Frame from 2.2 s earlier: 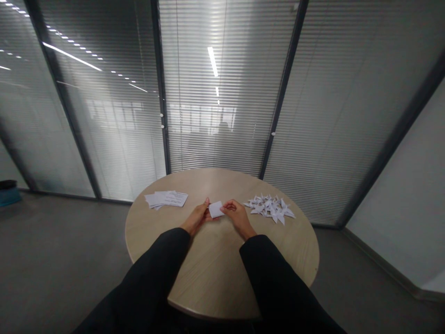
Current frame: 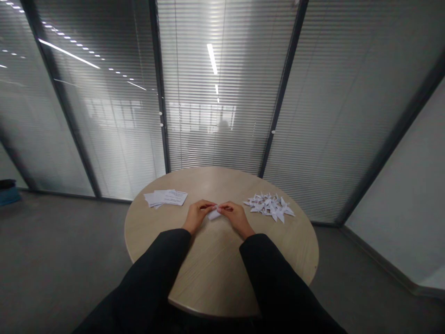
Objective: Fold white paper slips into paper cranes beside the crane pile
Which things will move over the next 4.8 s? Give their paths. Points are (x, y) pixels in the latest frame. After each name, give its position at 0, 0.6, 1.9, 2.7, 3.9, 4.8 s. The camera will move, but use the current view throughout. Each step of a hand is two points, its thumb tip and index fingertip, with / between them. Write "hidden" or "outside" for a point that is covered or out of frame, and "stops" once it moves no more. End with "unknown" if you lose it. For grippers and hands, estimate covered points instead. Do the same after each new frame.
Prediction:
white printed paper slip: (214, 214) (214, 216) (212, 208) (213, 214) (213, 220) (201, 206)
left hand: (216, 207)/(216, 206) (217, 207)/(215, 208) (209, 200)/(207, 202) (215, 207)/(214, 209) (217, 209)/(214, 212) (201, 197)/(200, 201)

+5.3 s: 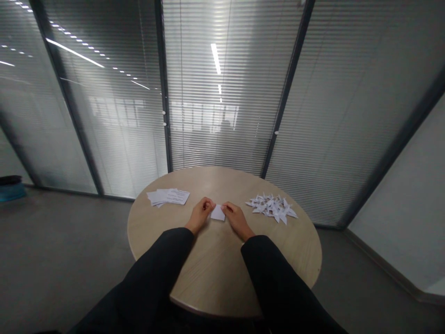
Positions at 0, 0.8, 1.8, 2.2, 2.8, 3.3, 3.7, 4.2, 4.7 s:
white printed paper slip: (218, 213) (220, 216) (218, 215) (212, 206) (212, 212) (218, 211) stops
left hand: (215, 205)/(213, 206) (216, 211)/(219, 211) (217, 209)/(217, 212) (208, 201)/(207, 204) (212, 203)/(214, 205) (217, 207)/(218, 205) (218, 214)/(218, 206) (219, 212)/(220, 206) (216, 208)/(216, 206)
right hand: (222, 207)/(220, 211) (222, 208)/(220, 212) (223, 209)/(220, 211) (232, 204)/(230, 203) (216, 217)/(215, 211) (224, 205)/(222, 208) (226, 203)/(225, 206) (223, 208)/(221, 209) (224, 205)/(220, 201)

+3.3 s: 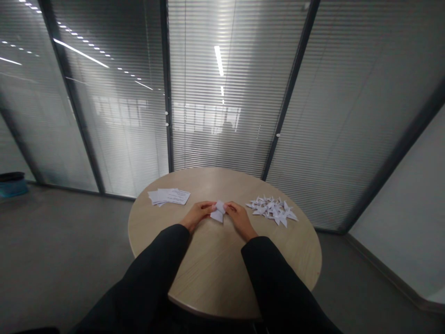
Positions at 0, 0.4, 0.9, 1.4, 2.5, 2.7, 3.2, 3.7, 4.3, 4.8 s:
left hand: (218, 208)/(219, 205) (219, 214)/(219, 207) (219, 213)/(221, 206) (217, 209)/(217, 206) (215, 207)/(215, 208) (213, 206)/(212, 207) (215, 208)/(214, 209) (210, 201)/(208, 205) (212, 204)/(212, 208) (214, 203)/(214, 210)

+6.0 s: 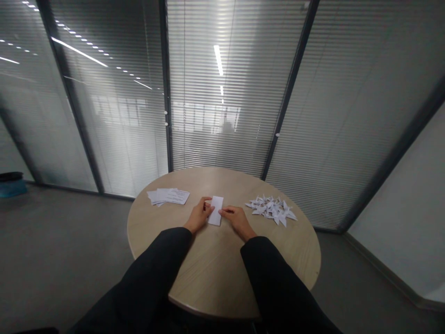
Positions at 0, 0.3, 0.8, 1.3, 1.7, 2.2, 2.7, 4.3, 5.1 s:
left hand: (214, 207)/(212, 200) (217, 208)/(218, 204) (219, 207)/(223, 212) (215, 206)/(213, 205) (216, 208)/(215, 206) (220, 216)/(222, 211) (204, 195)/(209, 201) unknown
right hand: (219, 211)/(218, 212) (217, 213)/(217, 214) (216, 214)/(216, 214) (224, 208)/(223, 209) (226, 206)/(226, 207) (233, 201)/(232, 202) (228, 205)/(227, 206) (220, 213)/(214, 211) (218, 213)/(214, 208)

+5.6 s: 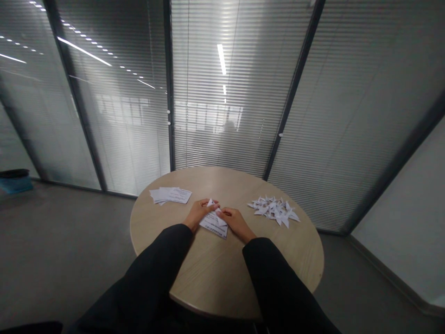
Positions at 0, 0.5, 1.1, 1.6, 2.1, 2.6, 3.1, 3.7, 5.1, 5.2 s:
left hand: (219, 206)/(218, 204) (219, 205)/(219, 204) (215, 202)/(216, 205) (214, 202)/(216, 206) (218, 204)/(218, 209) (214, 198)/(218, 207) (222, 208)/(218, 208) stops

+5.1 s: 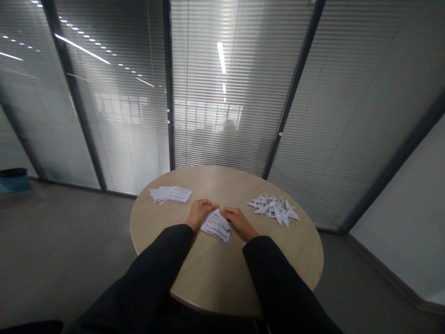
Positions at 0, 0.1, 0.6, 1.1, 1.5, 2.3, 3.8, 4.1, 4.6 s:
white printed paper slip: (217, 225) (217, 225) (217, 225) (216, 223) (216, 223) (217, 223) (214, 219) stops

